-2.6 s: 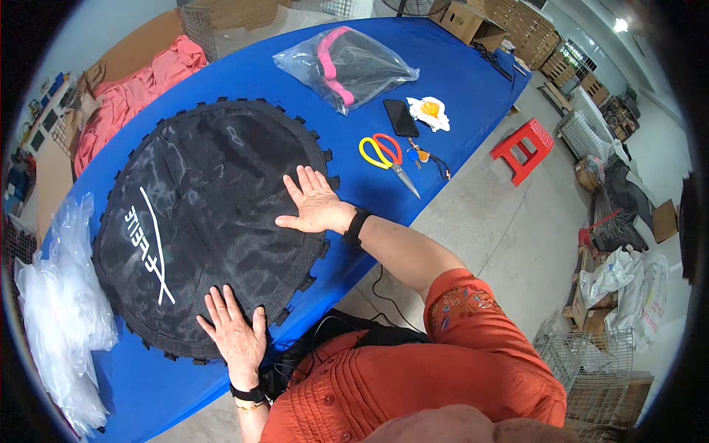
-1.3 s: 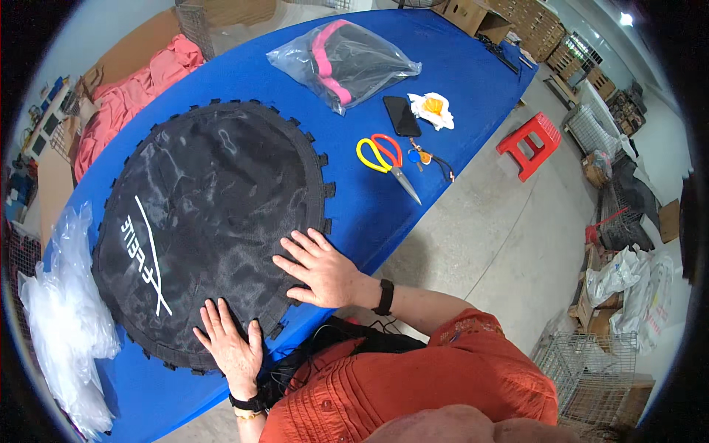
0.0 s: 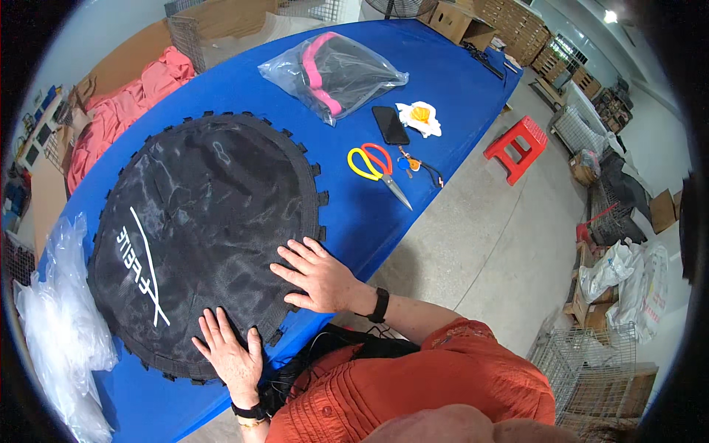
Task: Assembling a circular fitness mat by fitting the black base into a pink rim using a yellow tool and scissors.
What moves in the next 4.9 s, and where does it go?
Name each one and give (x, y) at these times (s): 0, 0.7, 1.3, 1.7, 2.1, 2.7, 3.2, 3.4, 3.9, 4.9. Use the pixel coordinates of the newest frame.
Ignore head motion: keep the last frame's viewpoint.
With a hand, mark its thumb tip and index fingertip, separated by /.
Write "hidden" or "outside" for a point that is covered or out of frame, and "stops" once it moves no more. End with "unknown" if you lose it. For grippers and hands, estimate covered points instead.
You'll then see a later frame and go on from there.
left hand: (250, 329)/(215, 309) (249, 330)/(215, 309) (249, 329)/(215, 309) (248, 329)/(214, 309) (240, 322)/(209, 304) (215, 309)/(191, 293) (211, 315)/(190, 298) (214, 318)/(193, 303) (239, 322)/(213, 304) unknown

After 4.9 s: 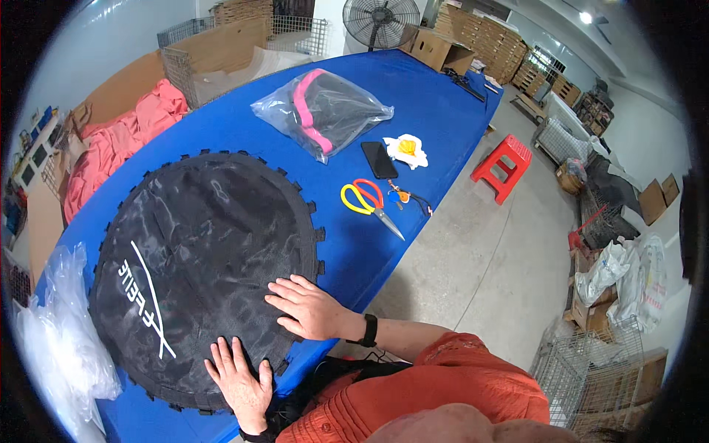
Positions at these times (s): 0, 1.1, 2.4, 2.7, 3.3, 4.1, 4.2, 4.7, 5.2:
right hand: (281, 323)/(270, 297) (291, 312)/(275, 291) stops

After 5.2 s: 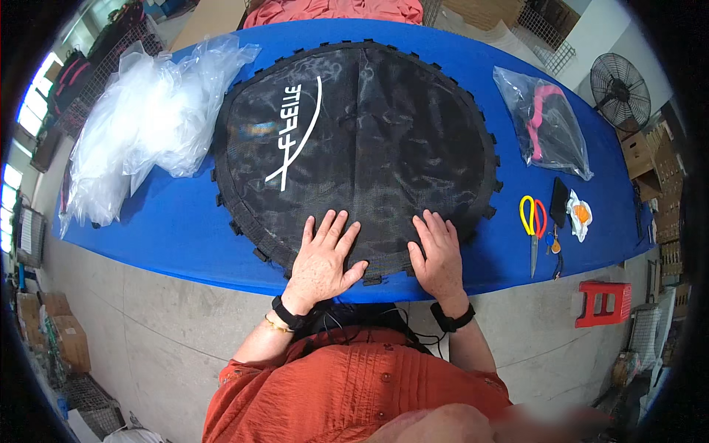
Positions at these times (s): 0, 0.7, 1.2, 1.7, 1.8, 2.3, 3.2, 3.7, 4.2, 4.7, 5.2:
round black mat with white logo: (354, 153) (354, 153) (354, 153) (354, 153) (354, 153) (354, 153) (354, 153) (361, 163) (368, 164) (371, 165) (368, 152)
left hand: (364, 263)/(355, 223) (361, 262)/(354, 223) (363, 262)/(354, 222) (364, 262)/(355, 223) (364, 262)/(355, 223) (364, 262)/(355, 223) (360, 257)/(352, 219) (371, 283)/(366, 243) (309, 246)/(298, 211) (346, 302)/(340, 259) (335, 278)/(338, 250)
right hand: (413, 245)/(419, 219) (411, 245)/(419, 219) (412, 244)/(418, 219) (412, 245)/(419, 219) (412, 245)/(419, 219) (412, 244)/(419, 219) (386, 277)/(399, 237) (420, 282)/(414, 258) (445, 278)/(436, 257) (473, 268)/(475, 244) (517, 243)/(531, 228)

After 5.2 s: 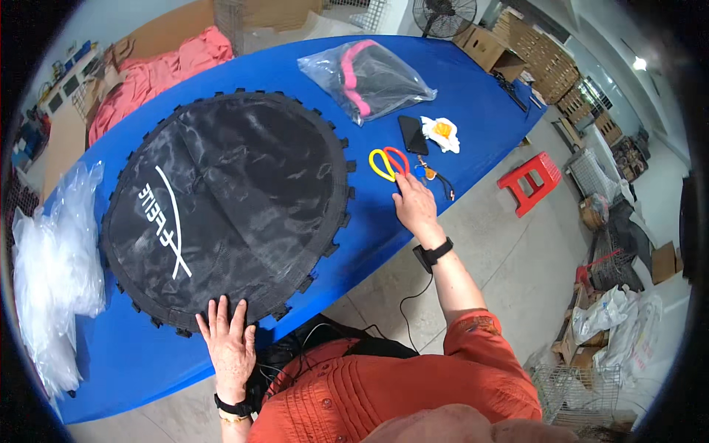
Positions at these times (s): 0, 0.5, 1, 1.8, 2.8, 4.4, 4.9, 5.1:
scissors with yellow and red handles: (398, 174) (395, 172) (405, 175) (317, 257) (261, 268) (247, 264) (261, 275) (278, 284)
right hand: (395, 195)/(399, 174) (396, 181)/(397, 175) (409, 179)/(409, 178) (324, 259)/(325, 250) (272, 272)/(270, 262) (259, 267)/(257, 256) (274, 276)/(272, 266) (289, 284)/(288, 275)

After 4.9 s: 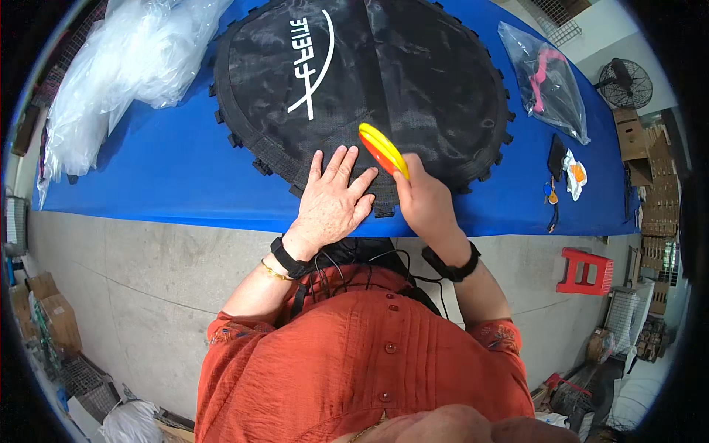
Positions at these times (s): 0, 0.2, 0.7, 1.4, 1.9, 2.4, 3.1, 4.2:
scissors with yellow and red handles: (395, 165) (406, 184) (414, 179) (469, 158) (456, 161) (457, 159) (431, 164) (417, 159)
right hand: (397, 174)/(402, 164) (405, 190)/(410, 182) (413, 187)/(418, 178) (466, 162)/(472, 161) (455, 164)/(461, 158) (455, 163)/(461, 158) (429, 170)/(436, 164) (415, 167)/(423, 159)

